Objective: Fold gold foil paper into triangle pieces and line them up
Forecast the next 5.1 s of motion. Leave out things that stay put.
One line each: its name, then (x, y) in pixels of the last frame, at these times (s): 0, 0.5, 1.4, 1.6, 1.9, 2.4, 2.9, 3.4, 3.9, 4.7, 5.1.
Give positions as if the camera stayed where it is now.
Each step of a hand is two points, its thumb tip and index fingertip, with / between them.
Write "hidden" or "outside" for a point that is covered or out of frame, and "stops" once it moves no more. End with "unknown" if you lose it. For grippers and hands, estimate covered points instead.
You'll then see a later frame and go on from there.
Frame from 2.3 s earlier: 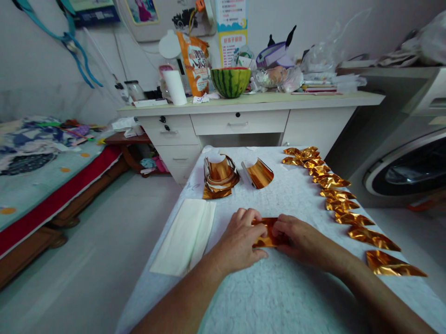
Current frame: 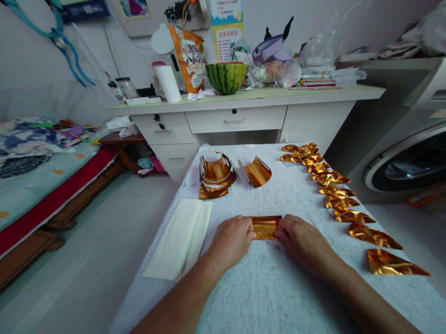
right hand: (278, 230)/(282, 238) (279, 231)/(282, 238) (269, 235)/(267, 237) (267, 235)/(266, 236) (267, 235)/(267, 235) (267, 232)/(268, 238) (267, 231)/(268, 238) (271, 233)/(267, 232) (272, 232)/(268, 235) (265, 231)/(269, 224) (280, 232)/(278, 215)

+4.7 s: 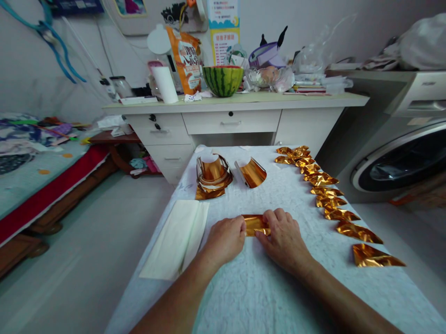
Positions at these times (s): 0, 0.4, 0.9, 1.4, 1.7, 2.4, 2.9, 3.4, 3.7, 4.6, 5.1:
gold foil paper sheet with white back: (256, 225) (259, 225) (260, 225) (259, 225) (259, 224) (261, 225) (259, 218) (262, 228) (262, 223) (256, 222) (261, 216)
left hand: (241, 231)/(243, 233) (241, 232)/(243, 235) (240, 232)/(243, 235) (241, 232)/(243, 230) (242, 229)/(240, 218) (247, 230)/(247, 230) (247, 218)/(246, 221) (250, 218)/(247, 215) (239, 215)/(235, 202) (259, 220)/(258, 225) (249, 212)/(247, 213)
right hand: (260, 230)/(264, 223) (274, 231)/(273, 215) (284, 230)/(276, 210) (271, 229)/(266, 216) (273, 227)/(269, 218) (275, 227)/(273, 228) (275, 221)/(275, 225) (275, 221)/(277, 226) (275, 217)/(281, 225) (268, 232)/(257, 224) (280, 210)/(278, 212)

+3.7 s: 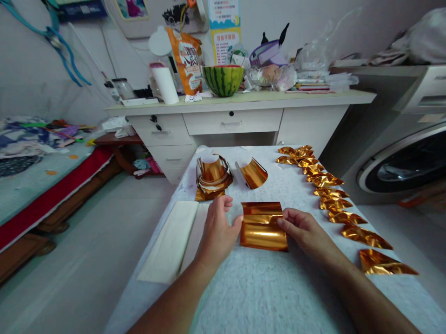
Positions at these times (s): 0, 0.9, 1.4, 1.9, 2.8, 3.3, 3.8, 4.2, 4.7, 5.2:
left hand: (239, 217)/(235, 204) (259, 223)/(258, 228) (248, 215)/(247, 215) (246, 221)/(241, 209) (250, 233)/(266, 231) (253, 235)/(267, 232) (252, 236)/(268, 232) (264, 246)/(262, 237) (252, 233)/(253, 239) (250, 231)/(253, 233)
right hand: (276, 220)/(282, 228) (268, 236)/(257, 227) (281, 213)/(279, 214) (274, 218)/(277, 212) (282, 223)/(278, 227) (288, 242)/(275, 235) (278, 242)/(270, 248) (277, 236)/(269, 240) (275, 227)/(273, 233) (273, 224)/(275, 229)

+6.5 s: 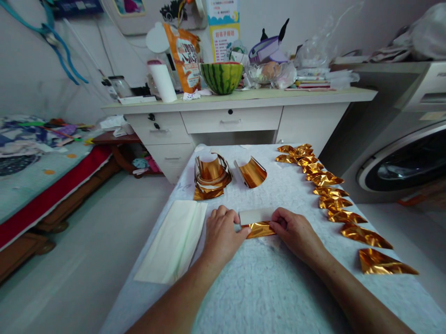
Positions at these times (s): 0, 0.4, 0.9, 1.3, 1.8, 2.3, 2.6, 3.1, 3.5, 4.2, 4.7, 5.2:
left hand: (245, 229)/(238, 225) (244, 229)/(239, 225) (245, 229)/(240, 226) (246, 228)/(240, 226) (244, 226)/(240, 224) (245, 226)/(240, 224) (245, 226)/(240, 224) (243, 226)/(241, 224) (242, 224)/(241, 224) (241, 223)/(239, 221) (248, 230)/(259, 233) (265, 244)/(270, 238)
right hand: (271, 223)/(274, 227) (271, 222)/(273, 227) (271, 223)/(273, 227) (271, 223)/(273, 228) (271, 222)/(273, 227) (271, 223)/(274, 227) (271, 223)/(273, 227) (271, 223)/(273, 227) (271, 223)/(273, 226) (273, 223)/(273, 222) (273, 224)/(272, 219) (278, 222)/(274, 214)

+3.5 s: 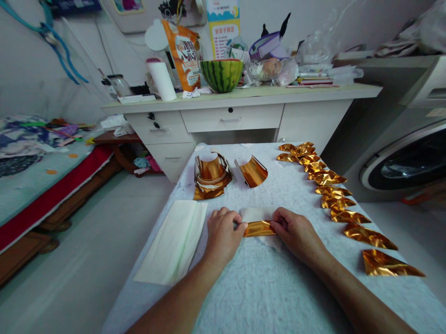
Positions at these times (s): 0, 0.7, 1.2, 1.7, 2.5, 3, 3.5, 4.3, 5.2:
left hand: (242, 224)/(242, 224) (242, 223)/(240, 221) (249, 230)/(260, 233) (266, 245)/(271, 239) (270, 255)/(275, 239) (272, 256)/(276, 237) stops
right hand: (273, 223)/(274, 227) (274, 224)/(274, 223) (275, 224)/(274, 219) (279, 222)/(275, 214) (281, 224)/(279, 221) (281, 224)/(279, 221) (281, 225)/(279, 224) (275, 224)/(274, 225) (277, 223)/(275, 221)

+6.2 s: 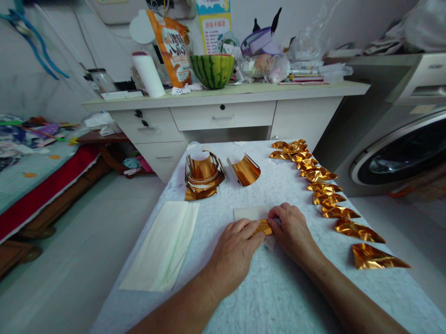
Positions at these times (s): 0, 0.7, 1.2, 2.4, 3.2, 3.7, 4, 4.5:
left hand: (259, 242)/(266, 236) (259, 241)/(267, 235) (261, 241)/(268, 233) (262, 244)/(265, 238) (246, 244)/(249, 248) (240, 242)/(245, 243) (236, 253)/(246, 237) (229, 255)/(242, 241)
right hand: (272, 218)/(269, 220) (270, 219)/(268, 221) (270, 219)/(267, 222) (267, 222)/(262, 227) (258, 228)/(262, 226) (251, 230)/(262, 226) (250, 230)/(262, 226) (256, 230)/(266, 224)

